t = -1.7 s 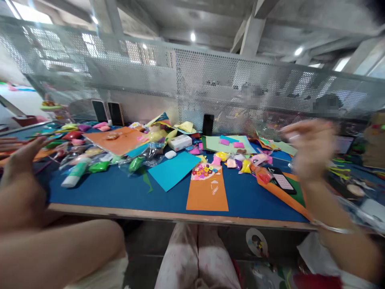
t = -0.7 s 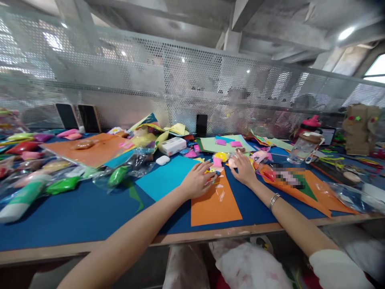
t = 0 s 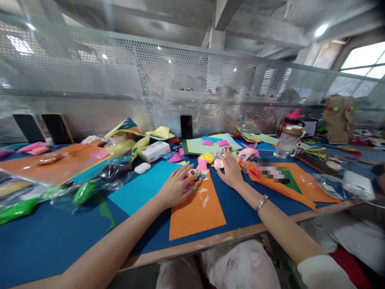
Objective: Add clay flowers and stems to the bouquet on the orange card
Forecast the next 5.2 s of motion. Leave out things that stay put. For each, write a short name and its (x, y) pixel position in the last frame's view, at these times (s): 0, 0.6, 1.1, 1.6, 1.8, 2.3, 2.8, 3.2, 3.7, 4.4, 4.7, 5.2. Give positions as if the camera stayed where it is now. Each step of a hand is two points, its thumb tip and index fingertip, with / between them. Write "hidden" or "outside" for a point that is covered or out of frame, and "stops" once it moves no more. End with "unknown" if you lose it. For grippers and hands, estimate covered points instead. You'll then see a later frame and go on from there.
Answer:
left hand: (193, 185)/(198, 176) (198, 198)/(202, 183) (196, 200)/(201, 182) (195, 198)/(203, 184) (196, 200)/(204, 181) (197, 204)/(204, 186) (199, 204)/(204, 179) (199, 208)/(205, 185) (199, 207)/(204, 182) (199, 205)/(206, 185) (198, 205)/(203, 181) (198, 205)/(203, 181)
right hand: (218, 167)/(218, 154) (211, 170)/(204, 158) (213, 184)/(202, 180) (214, 186)/(204, 183) (212, 185)/(203, 181) (211, 184)/(202, 181) (210, 183)/(203, 181) (210, 184)/(201, 181) stops

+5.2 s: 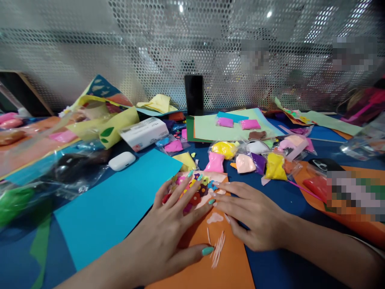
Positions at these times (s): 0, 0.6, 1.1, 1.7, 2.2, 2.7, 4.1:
left hand: (205, 248)/(216, 200) (206, 246)/(219, 204) (205, 247)/(221, 208) (206, 248)/(217, 201) (204, 251)/(216, 201) (206, 255)/(215, 199) (205, 254)/(216, 202)

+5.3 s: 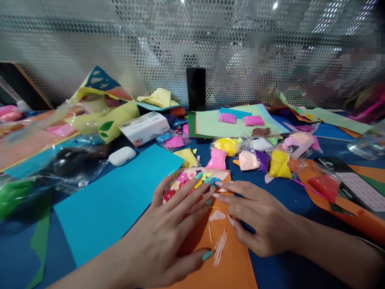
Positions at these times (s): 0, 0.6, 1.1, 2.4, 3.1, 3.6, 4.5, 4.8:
left hand: (202, 244)/(217, 203) (200, 237)/(218, 201) (197, 232)/(212, 206) (201, 231)/(215, 203) (205, 242)/(218, 205) (211, 247)/(216, 206) (211, 257)/(219, 207) (211, 253)/(218, 199)
right hand: (233, 217)/(220, 212) (236, 261)/(221, 233) (231, 256)/(216, 223) (230, 259)/(216, 217) (230, 248)/(221, 220) (229, 242)/(219, 218) (230, 247)/(217, 220) (230, 248)/(218, 222)

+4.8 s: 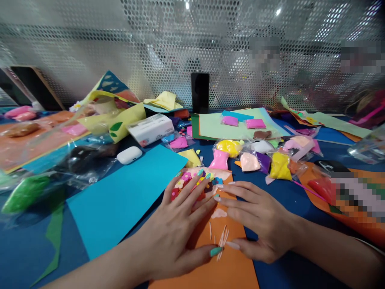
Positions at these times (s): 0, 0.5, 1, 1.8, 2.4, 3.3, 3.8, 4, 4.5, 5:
thin yellow clay strip: hidden (203, 184) (206, 191) (211, 203) (200, 183) (202, 185) (203, 185) (203, 186) (214, 207) (214, 207)
left hand: (213, 249)/(220, 198) (211, 247)/(219, 204) (213, 242)/(218, 206) (210, 243)/(217, 201) (211, 245)/(218, 200) (209, 244)/(218, 207) (209, 245)/(218, 206) stops
right hand: (231, 243)/(220, 219) (227, 234)/(219, 217) (228, 231)/(220, 216) (226, 232)/(218, 215) (227, 227)/(219, 213) (228, 224)/(218, 214) (228, 221)/(220, 214) (228, 221)/(220, 214) (226, 220)/(221, 216) (226, 218)/(221, 216)

